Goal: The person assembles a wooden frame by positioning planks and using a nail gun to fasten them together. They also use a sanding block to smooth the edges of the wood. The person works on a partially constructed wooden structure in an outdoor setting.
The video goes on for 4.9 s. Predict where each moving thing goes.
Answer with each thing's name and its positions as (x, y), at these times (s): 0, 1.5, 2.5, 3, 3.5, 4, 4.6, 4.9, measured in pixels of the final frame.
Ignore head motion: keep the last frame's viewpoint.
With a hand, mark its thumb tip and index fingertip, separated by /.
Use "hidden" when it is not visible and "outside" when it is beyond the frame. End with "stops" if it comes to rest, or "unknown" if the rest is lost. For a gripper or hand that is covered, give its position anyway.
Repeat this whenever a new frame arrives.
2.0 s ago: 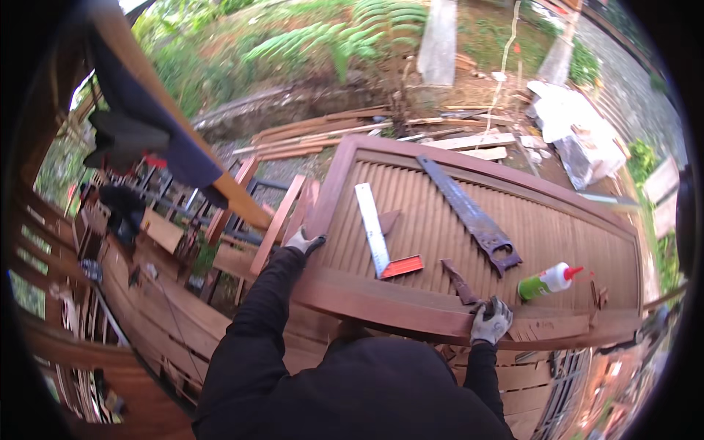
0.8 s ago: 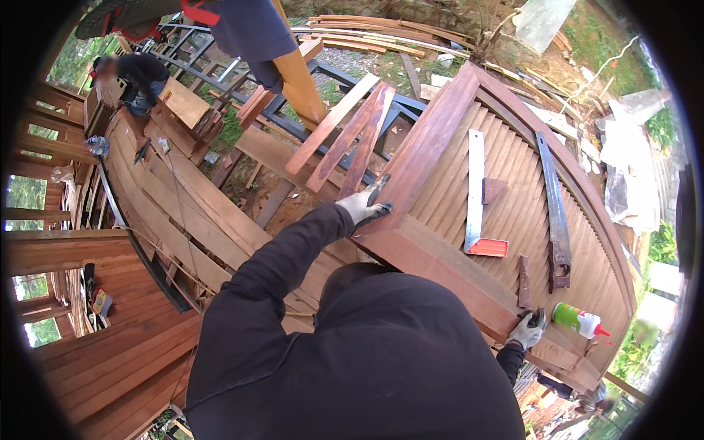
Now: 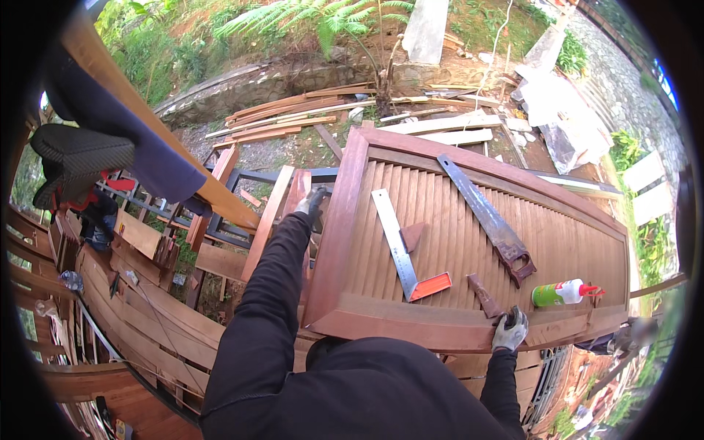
left hand: (333, 205)/(326, 192) (359, 166)/(345, 147) (355, 267)/(349, 237) (306, 304)/(303, 292) (305, 325)/(299, 308) (328, 309)/(306, 286) (329, 310)/(310, 284) (302, 283)/(288, 266)

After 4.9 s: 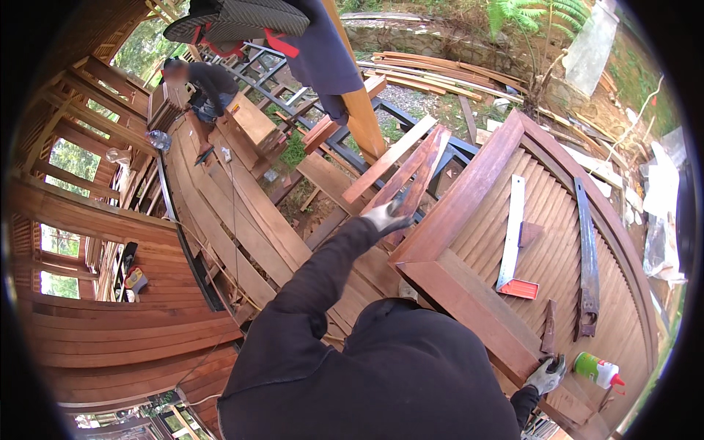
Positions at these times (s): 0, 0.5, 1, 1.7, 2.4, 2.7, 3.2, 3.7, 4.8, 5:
short mitered reddish wooden plank: (461, 189) (478, 179) (479, 185) hidden hidden hidden hidden hidden (477, 247) (477, 247)
left hand: (413, 223)/(403, 202) (476, 206)/(448, 171) (461, 237)/(455, 197) outside (495, 382)/(512, 388) (500, 383)/(510, 389) (507, 382)/(513, 377) (479, 400)/(487, 400) outside outside
right hand: (552, 360)/(563, 355) (547, 362)/(557, 360) (541, 361)/(553, 359) (387, 425)/(382, 428) (365, 413)/(359, 412) (367, 412)/(362, 412) (344, 389)/(337, 386) (354, 405)/(347, 401) (384, 426)/(383, 417) outside/(380, 438)

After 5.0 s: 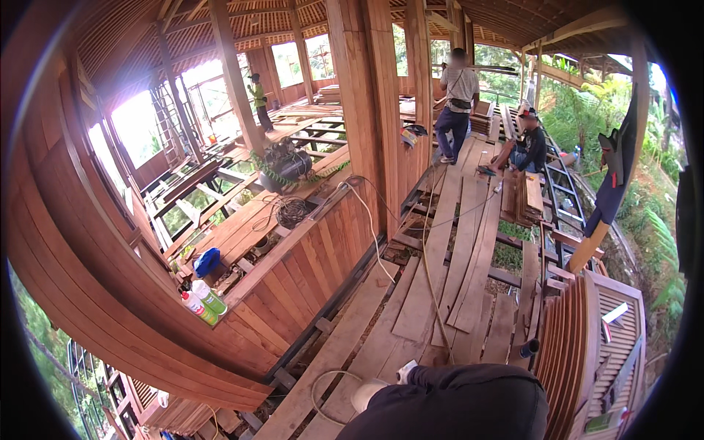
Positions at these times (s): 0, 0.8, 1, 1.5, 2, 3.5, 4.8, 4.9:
pneumatic nail gun: (448, 417) (448, 417) (448, 417) (448, 417) (448, 417) (449, 417) (546, 403) (559, 405)
left hand: (333, 389)/(330, 387) (310, 392)/(312, 394) (297, 404)/(298, 407) (306, 430)/(304, 429) (329, 409)/(326, 414) outside outside (374, 431)/(366, 432)
right hand: (395, 384)/(398, 378) (388, 378)/(395, 379) (407, 392)/(411, 395) outside outside (437, 425)/(440, 433) (523, 417)/(529, 413) (537, 419)/(545, 415)

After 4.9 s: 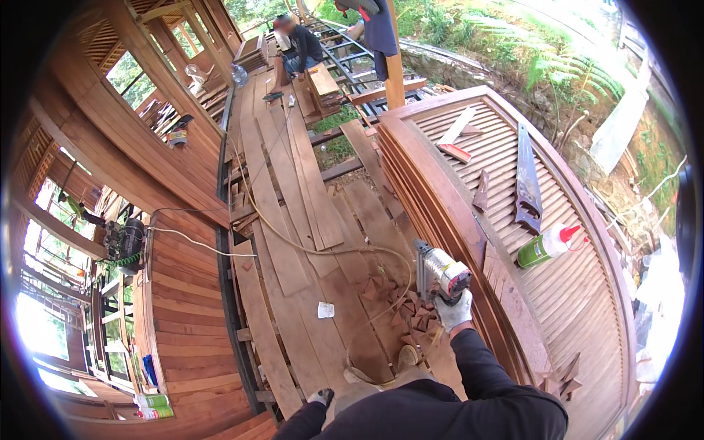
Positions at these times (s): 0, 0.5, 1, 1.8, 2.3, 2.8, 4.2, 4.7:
pneumatic nail gun: (442, 273) (422, 223) (369, 222) (428, 146) (432, 138) (439, 128) (465, 173) (465, 177)
short mitered reddish wooden plank: (438, 101) (438, 101) (438, 101) (438, 101) (446, 100) (447, 100) (441, 119) (441, 122)
left hand: (331, 391)/(330, 395) (304, 366)/(304, 370) (250, 308)/(248, 312) (362, 142)/(364, 143) (449, 123)/(446, 104) (453, 127)/(453, 107) (488, 107)/(485, 110) (488, 109)/(487, 114)
right hand: (434, 296)/(444, 285) (432, 250)/(441, 235) (389, 250)/(403, 238) (432, 197)/(448, 196) (428, 192)/(441, 194) (429, 178)/(441, 185) (441, 203)/(446, 212) (443, 207)/(447, 215)

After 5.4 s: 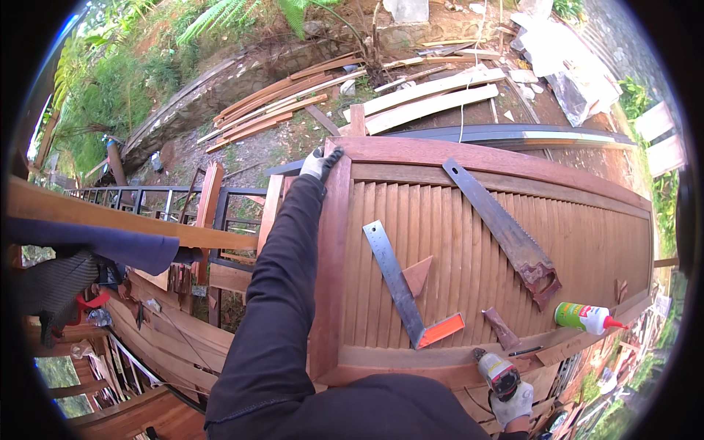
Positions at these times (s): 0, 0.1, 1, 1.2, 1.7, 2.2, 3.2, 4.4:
pneumatic nail gun: (498, 374) (499, 371) (491, 366) (495, 365) (442, 385) (371, 382) (369, 374) (352, 377)
short mitered reddish wooden plank: (332, 260) (329, 258) (323, 258) (328, 255) (340, 263) (350, 263) (352, 264) (341, 266)
left hand: (337, 150)/(324, 149) (338, 163)/(312, 153) (323, 286)/(308, 264) (337, 283)/(312, 258) (343, 294)/(323, 263) (353, 291)/(330, 260) (354, 294)/(331, 263) (344, 297)/(322, 264)
right hand: (493, 389)/(498, 383) (493, 387)/(499, 381) (488, 387)/(497, 371) (490, 388)/(496, 378) (436, 411)/(443, 401) (367, 406)/(376, 396) (366, 396)/(376, 385) (359, 396)/(366, 390)

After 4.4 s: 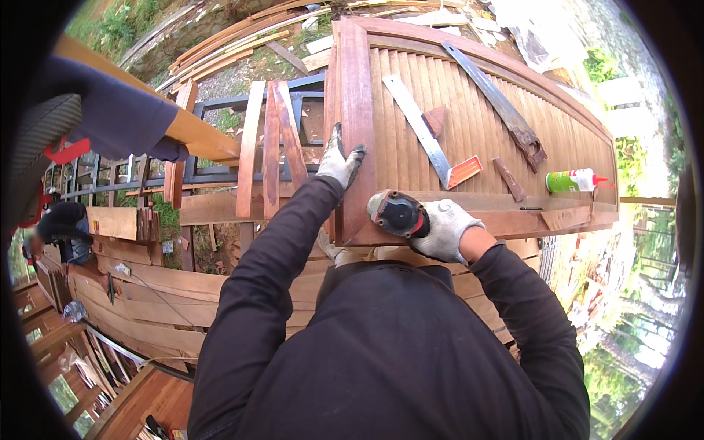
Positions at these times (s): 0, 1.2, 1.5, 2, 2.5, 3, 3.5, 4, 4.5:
pneumatic nail gun: (398, 214) (402, 208) (440, 126) (408, 25) (376, 9) (368, 9) (345, 15) (382, 9) (380, 13)
left hand: (363, 150)/(334, 125) (365, 148)/(335, 123) (375, 107)/(332, 85) (372, 75)/(330, 64) stops
right hand: (413, 232)/(414, 231) (414, 227)/(415, 216) (440, 163)/(447, 143) (407, 42)/(414, 37) (377, 24)/(386, 27) (373, 22)/(379, 24) (354, 27)/(358, 27) (383, 23)/(391, 23) (383, 27)/(392, 31)

